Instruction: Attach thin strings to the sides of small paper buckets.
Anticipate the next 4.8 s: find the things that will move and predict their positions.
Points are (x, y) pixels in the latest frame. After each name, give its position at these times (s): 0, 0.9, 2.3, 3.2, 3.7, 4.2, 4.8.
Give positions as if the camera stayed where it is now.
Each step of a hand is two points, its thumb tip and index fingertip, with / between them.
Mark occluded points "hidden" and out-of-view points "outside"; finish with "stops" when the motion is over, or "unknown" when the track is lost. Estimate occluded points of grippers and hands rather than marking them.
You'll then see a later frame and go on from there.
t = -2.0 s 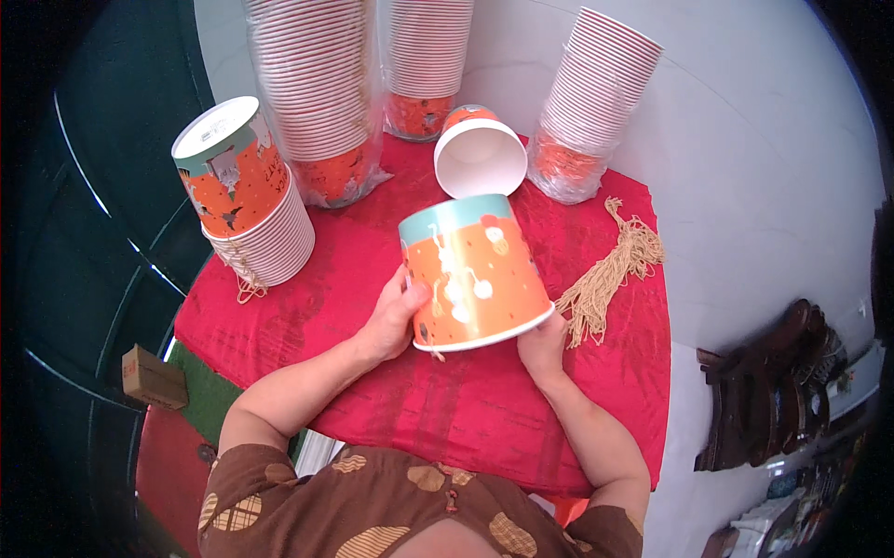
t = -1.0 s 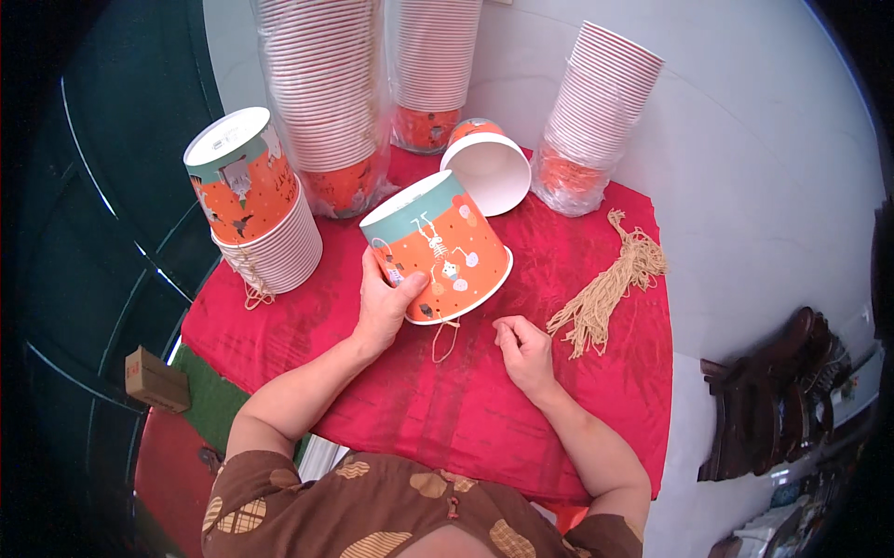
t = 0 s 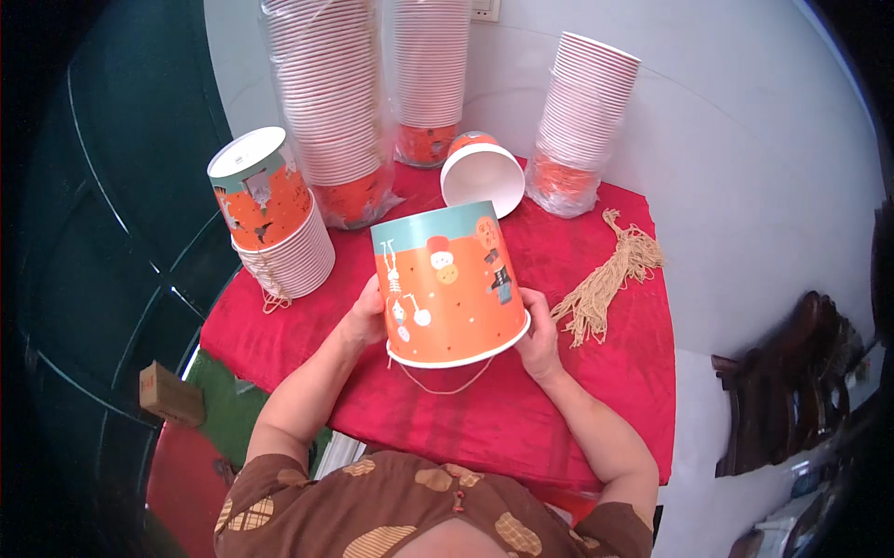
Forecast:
orange paper bucket with string handle: (447, 285) (470, 284) (162, 193) (249, 147) (259, 161) (262, 171) (263, 176)
left hand: (375, 297)/(420, 264) (473, 342)/(412, 264) (130, 227)/(137, 208) (210, 156)/(224, 132) (218, 170)/(232, 144) (225, 181)/(235, 148) (228, 187)/(238, 154)
right hand: (502, 320)/(512, 292) (517, 312)/(543, 280) (485, 351)/(478, 336) (487, 351)/(480, 344) (487, 351)/(481, 345) unknown

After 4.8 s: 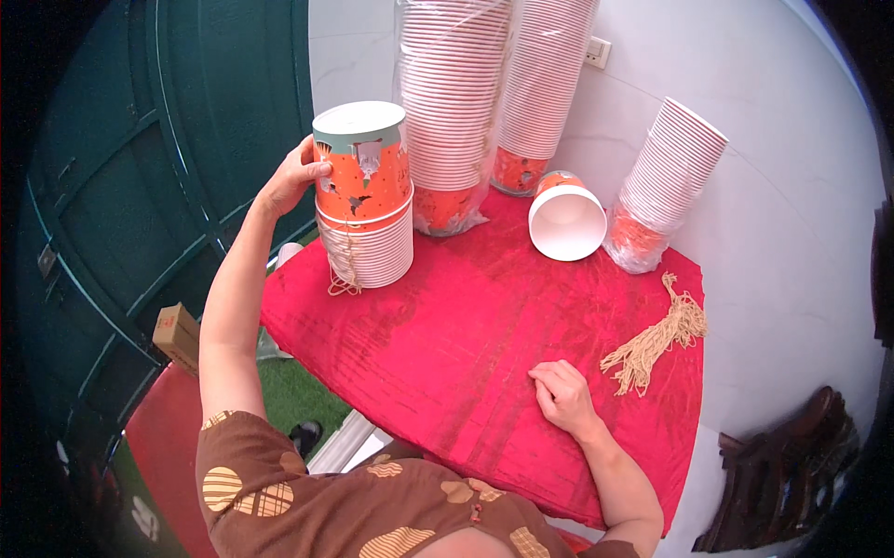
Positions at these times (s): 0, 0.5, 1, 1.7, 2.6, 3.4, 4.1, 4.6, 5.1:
orange paper bucket: (567, 219) (567, 219) (567, 219) (567, 219) (567, 219) (552, 218) (583, 255) (579, 251) (576, 256)
short stack of nested orange buckets: (562, 181) (562, 181) (562, 181) (562, 181) (562, 181) (564, 182) (609, 221) (607, 217) (592, 236)
left hand: (330, 165)/(338, 134) (330, 169)/(338, 137) (307, 99)/(306, 89) (414, 128)/(393, 110) (454, 136)/(451, 129) (529, 211)/(522, 212) (545, 239)/(536, 233) (538, 245)/(531, 243) (534, 246)/(528, 247)

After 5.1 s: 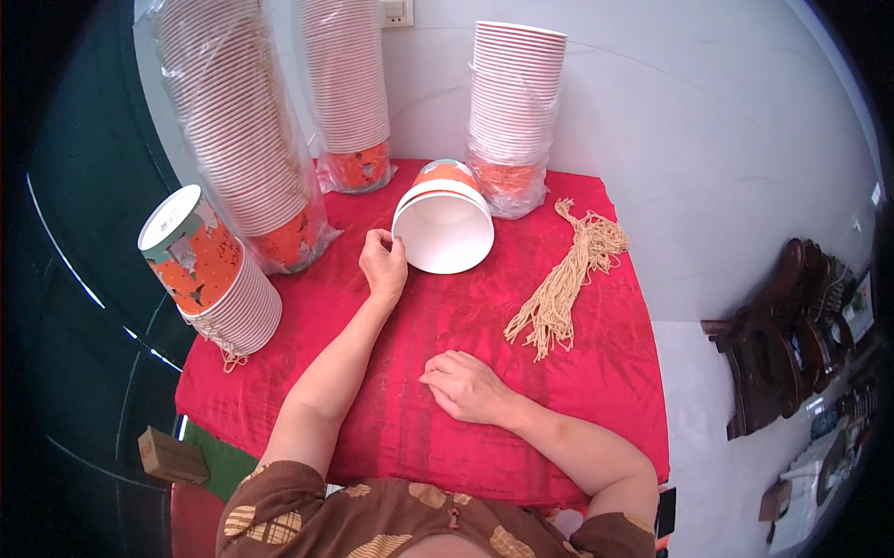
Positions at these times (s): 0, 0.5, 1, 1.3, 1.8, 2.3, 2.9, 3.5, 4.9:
orange paper bucket: (443, 227) (426, 249) (383, 289) (395, 296) stops
thin tan string: hidden hidden hidden hidden hidden hidden (486, 334) (472, 353) (474, 338)
left hand: (395, 236)/(389, 239) (373, 254)/(368, 258) (320, 279)/(314, 289) (305, 286)/(312, 291) (345, 354)/(347, 353) (398, 381)/(394, 381) (426, 380)/(432, 360) (432, 387)/(429, 391) (419, 371)/(423, 373)
right hand: (434, 387)/(427, 380) (434, 386)/(429, 380) (435, 384)/(431, 380) (445, 374)/(441, 367) (568, 294)/(568, 291) (571, 284)/(573, 286) (478, 339)/(470, 346) (471, 349)/(466, 354) (472, 340)/(478, 343)

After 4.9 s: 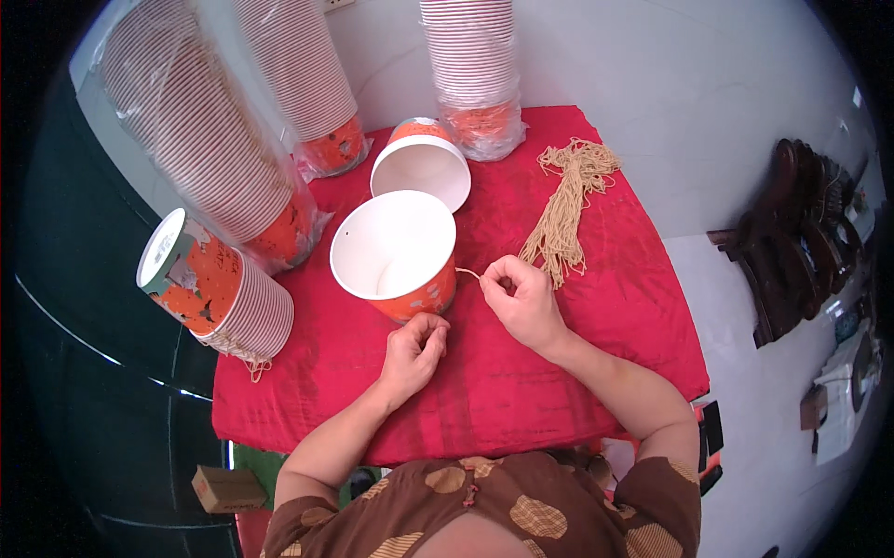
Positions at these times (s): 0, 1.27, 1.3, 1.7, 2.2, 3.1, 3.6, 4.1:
thin tan string: (486, 280) (483, 291) (482, 296) (486, 327) (482, 296) (466, 264) (461, 260) (452, 257)
left hand: (440, 328)/(444, 329) (446, 331)/(446, 322) (446, 329)/(445, 319) (450, 323)/(450, 318) (390, 293)/(396, 308) (399, 246)/(401, 247) (415, 250)/(422, 234) (435, 263)/(439, 263)
right hand: (485, 283)/(491, 284) (483, 289)/(484, 294) (484, 292)/(486, 298) (488, 324)/(488, 327) (482, 297)/(488, 304) (468, 265)/(474, 271) (463, 261)/(468, 266) (455, 255)/(459, 263)

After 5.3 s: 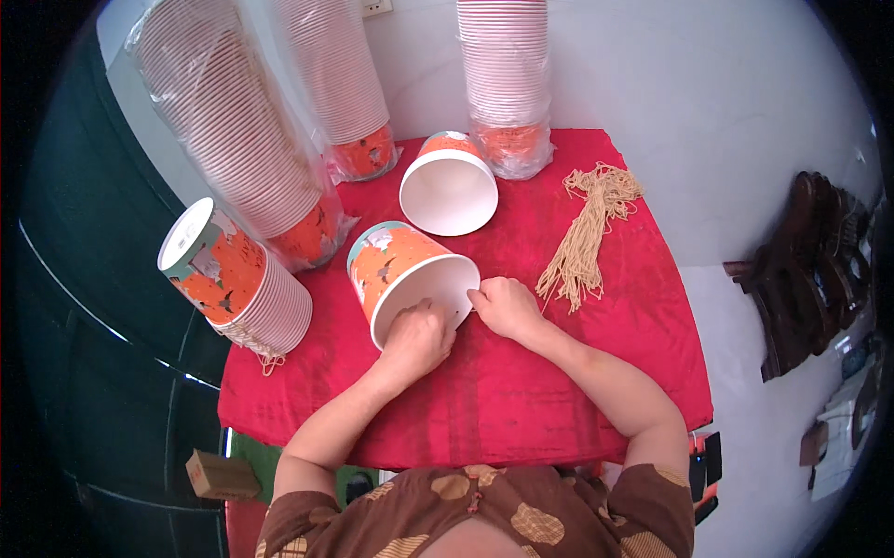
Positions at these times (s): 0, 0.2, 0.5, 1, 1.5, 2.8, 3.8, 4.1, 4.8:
thin tan string: (468, 300) (467, 306) (466, 314) (470, 317) (515, 319) (471, 377) stops
left hand: (445, 325)/(435, 324) (451, 320)/(445, 320) (456, 317)/(455, 322) (462, 320)/(464, 322) stops
right hand: (469, 294)/(481, 303) (471, 296)/(485, 305) (471, 297)/(485, 307) (477, 313)/(490, 320) (452, 356)/(458, 353) (486, 301)/(480, 296) (476, 320)/(469, 308) (475, 319)/(475, 312) (478, 319)/(476, 311)

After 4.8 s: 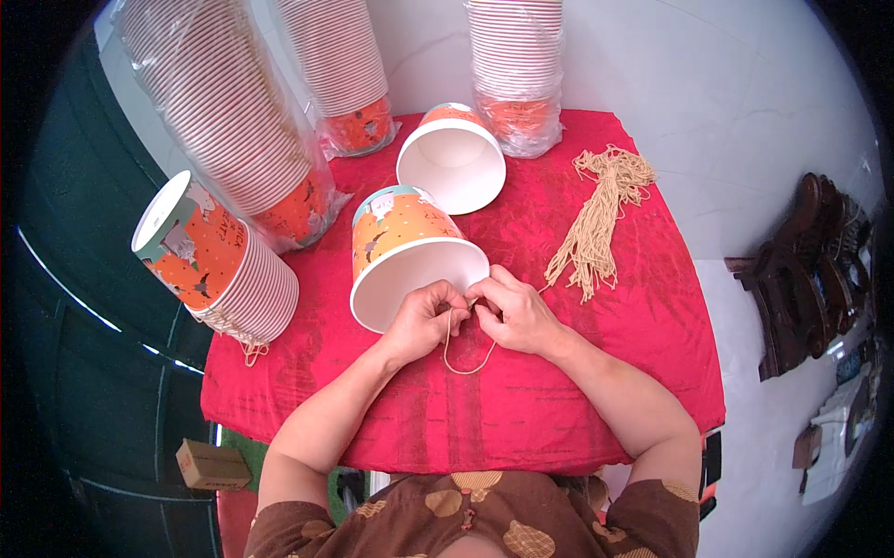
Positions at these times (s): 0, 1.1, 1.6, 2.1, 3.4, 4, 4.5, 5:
left hand: (466, 313)/(461, 313) (463, 306)/(458, 305) (467, 309)/(469, 302) (466, 311)/(471, 301) (463, 309)/(452, 304) (448, 299)/(442, 300) (444, 291)/(439, 293) (456, 294)/(450, 302)
right hand: (480, 307)/(478, 297) (473, 315)/(475, 310) (483, 293)/(476, 282) (484, 297)/(473, 282) (478, 305)/(476, 297) (479, 317)/(484, 311) (480, 324)/(485, 322) (484, 309)/(484, 309)

